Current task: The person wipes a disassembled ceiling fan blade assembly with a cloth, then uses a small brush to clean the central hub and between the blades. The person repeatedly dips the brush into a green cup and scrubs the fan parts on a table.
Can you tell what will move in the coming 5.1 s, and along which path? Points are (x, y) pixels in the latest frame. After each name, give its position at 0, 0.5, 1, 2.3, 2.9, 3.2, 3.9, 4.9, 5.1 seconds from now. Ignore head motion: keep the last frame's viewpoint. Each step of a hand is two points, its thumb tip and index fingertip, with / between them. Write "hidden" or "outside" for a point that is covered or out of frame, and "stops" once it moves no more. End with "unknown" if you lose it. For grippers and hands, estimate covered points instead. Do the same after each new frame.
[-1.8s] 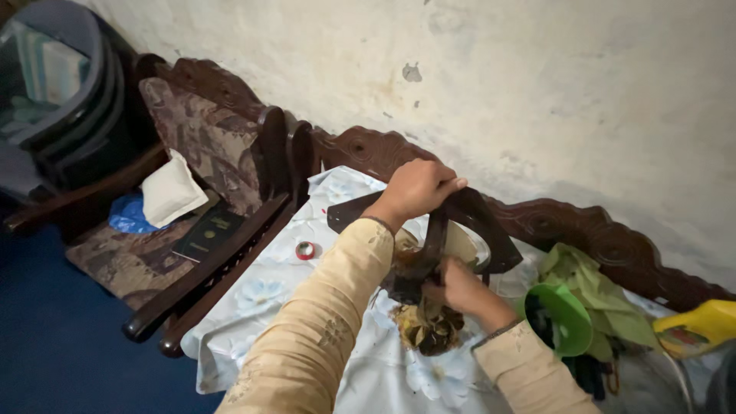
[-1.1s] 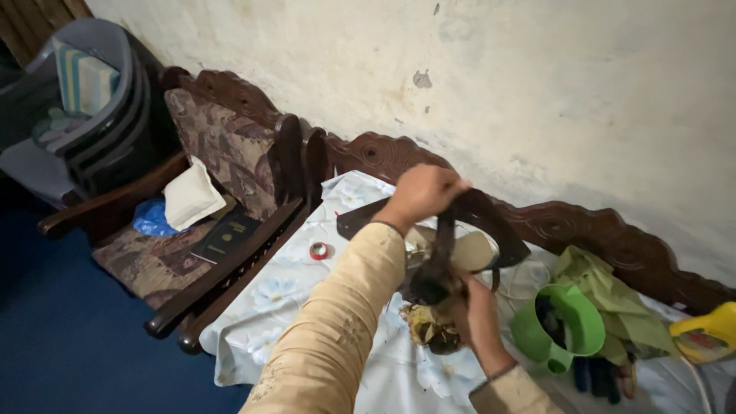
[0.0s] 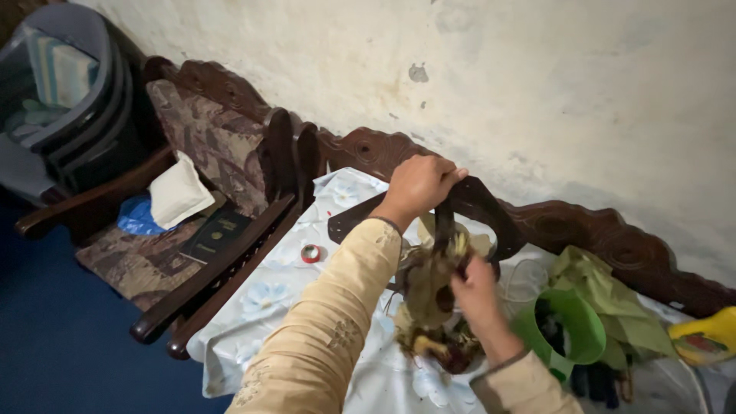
brown exhaust fan with cream blades: (428, 236) (441, 237) (459, 228) (412, 227) (418, 221) (415, 225) (410, 224) stops
brown and yellow patterned cloth: (437, 305) (473, 304) (443, 322) (428, 284) (426, 293) (444, 295) (434, 304) (463, 345) (460, 345)
left hand: (465, 171)/(449, 179) (477, 179)/(471, 171) (471, 188)/(447, 195) (459, 163)/(445, 168) (484, 158)/(459, 168) (486, 166)/(462, 174) (470, 158)/(447, 171) (442, 149)/(424, 161) (439, 153)/(426, 156)
right hand: (447, 269)/(449, 248) (492, 267)/(505, 250) (425, 280)/(429, 265) (470, 195)/(439, 195) (447, 244)/(443, 245) (482, 208)/(454, 206) (450, 248)/(438, 240) (454, 320)/(453, 311) (469, 325)/(468, 315)

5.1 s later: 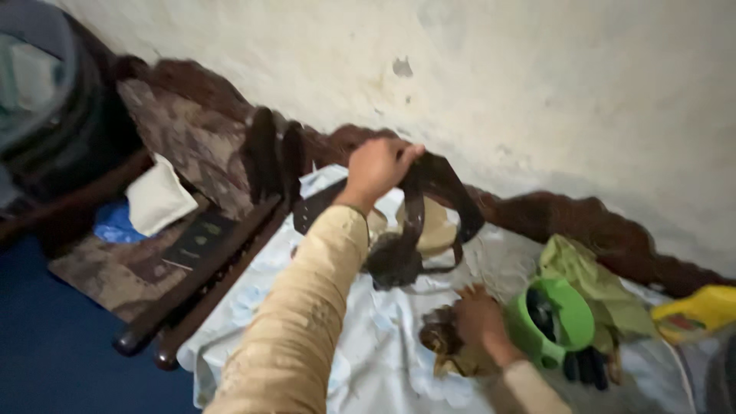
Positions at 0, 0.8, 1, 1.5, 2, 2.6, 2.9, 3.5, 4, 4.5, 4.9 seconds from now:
brown and yellow patterned cloth: (454, 336) (440, 245) (431, 241) (423, 253) (408, 275) (409, 274) (409, 279) (413, 278) (434, 284) (403, 299) (411, 287)
left hand: (424, 147)/(411, 151) (427, 152)/(422, 158) (425, 152)/(420, 159) (422, 143)/(413, 157) (426, 148)/(418, 156) (428, 156)/(417, 167) (430, 154)/(416, 164) (429, 149)/(418, 157) (427, 141)/(415, 156) (435, 147)/(425, 161) (449, 150)/(437, 165)
right hand: (462, 316)/(460, 306) (406, 236)/(403, 209) (392, 231)/(406, 192) (390, 286)/(414, 229) (467, 213)/(417, 218) (470, 201)/(415, 207) (457, 234)/(420, 232) (478, 224)/(431, 226) (473, 249)/(475, 238) (420, 273)/(408, 253) (427, 271)/(423, 247)

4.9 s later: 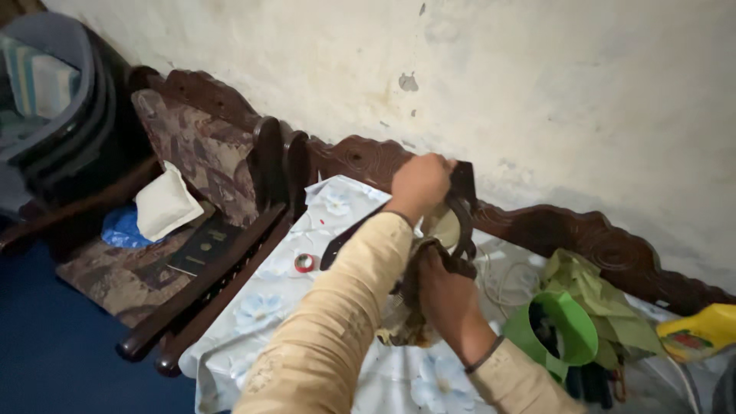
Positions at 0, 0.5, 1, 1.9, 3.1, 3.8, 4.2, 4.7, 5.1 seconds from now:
brown and yellow patterned cloth: (416, 299) (426, 304) (414, 310) (390, 341) (373, 337) (388, 340) (379, 342) (429, 331) (470, 338)
left hand: (455, 163)/(442, 177) (472, 171)/(459, 186) (442, 157)/(431, 172) (427, 156)/(419, 175) (415, 158)/(411, 163) (417, 162)/(413, 165) (446, 169)/(438, 177) (433, 167)/(426, 168) (439, 192)/(432, 184)
right hand: (432, 284)/(428, 259) (432, 284)/(429, 262) (435, 314)/(425, 294) (381, 296)/(373, 292) (376, 309)/(372, 296) (421, 318)/(408, 301) (390, 309)/(383, 295) (505, 316)/(497, 296) (540, 320)/(535, 301)

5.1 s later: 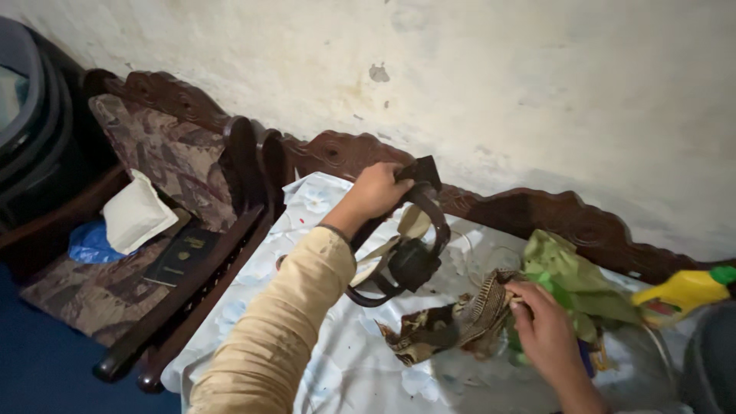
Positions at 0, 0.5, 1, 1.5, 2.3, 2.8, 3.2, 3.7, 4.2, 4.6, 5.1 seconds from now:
brown exhaust fan with cream blades: (397, 239) (388, 234) (397, 265) (356, 285) (348, 318) (351, 318) (345, 311) stops
brown and yellow patterned cloth: (454, 324) (485, 353) (451, 334) (441, 330) (469, 370) (460, 365) (469, 372) stops
small steel wool scrubber: (532, 306) (532, 306) (532, 306) (532, 306) (532, 306) (532, 306) (542, 301) (555, 294) (570, 286) (484, 293) hidden
left hand: (412, 183)/(405, 175) (411, 197)/(417, 180) (357, 208)/(359, 215) (305, 244)/(311, 246) (281, 318)/(264, 332) (282, 296)/(266, 301) (436, 286)/(441, 258) (509, 296)/(507, 278) (532, 301)/(531, 272) (488, 296)/(480, 292) (512, 282)/(506, 277)
right hand: (516, 302)/(511, 284) (548, 333)/(541, 313) (488, 298)/(476, 284) (450, 282)/(441, 277) (448, 334)/(448, 328) (436, 326)/(436, 313) (513, 303)/(513, 300) (525, 299)/(522, 285) (569, 294)/(566, 274) (522, 303)/(519, 289) (508, 302)/(509, 289)

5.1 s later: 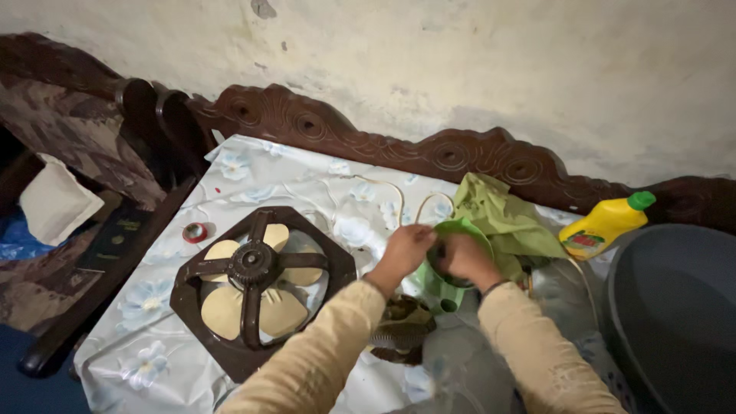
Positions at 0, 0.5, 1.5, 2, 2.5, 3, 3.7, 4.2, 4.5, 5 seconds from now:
dark blue rag: (449, 267) (470, 231) hidden hidden (473, 230) (473, 234) hidden hidden hidden hidden
left hand: (434, 235)/(431, 230) (456, 195)/(471, 212) (458, 222)/(470, 227) (462, 222)/(470, 231) (465, 201)/(476, 226) (485, 251)/(485, 251) (463, 239)/(466, 237) (467, 235)/(467, 207) (467, 233)/(468, 212) (471, 224)/(472, 215)
right hand: (436, 255)/(438, 242) (461, 222)/(467, 214) (466, 204)/(463, 213) (478, 203)/(472, 219) (502, 194)/(490, 197) (487, 206)/(474, 203) (465, 237)/(472, 208) (454, 239)/(459, 228) (455, 238)/(459, 228) (451, 240)/(458, 222)

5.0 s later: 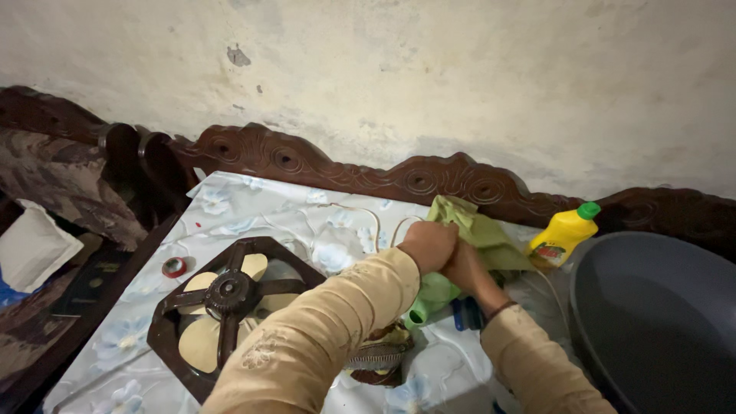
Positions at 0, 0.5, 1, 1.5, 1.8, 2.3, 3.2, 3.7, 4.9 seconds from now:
brown exhaust fan with cream blades: (239, 316) (239, 316) (239, 316) (239, 316) (239, 316) (218, 324) (216, 323) stops
dark blue rag: hidden (491, 238) (445, 232) (269, 283) (202, 315) (228, 323) (240, 311) (251, 309) (226, 312)
left hand: (447, 243)/(448, 235) (481, 236)/(485, 224) (411, 281)/(415, 270) (233, 309)/(240, 302) (226, 325)/(235, 317) (220, 299)/(250, 317) (215, 288)/(236, 318) (197, 290)/(237, 305) (194, 288)/(235, 303)
right hand: (431, 260)/(436, 242) (491, 227)/(479, 210) (455, 226)/(464, 211) (274, 283)/(288, 258) (213, 318)/(210, 307) (227, 343)/(236, 322) (244, 333)/(247, 323) (251, 330)/(255, 327) (228, 336)/(232, 330)

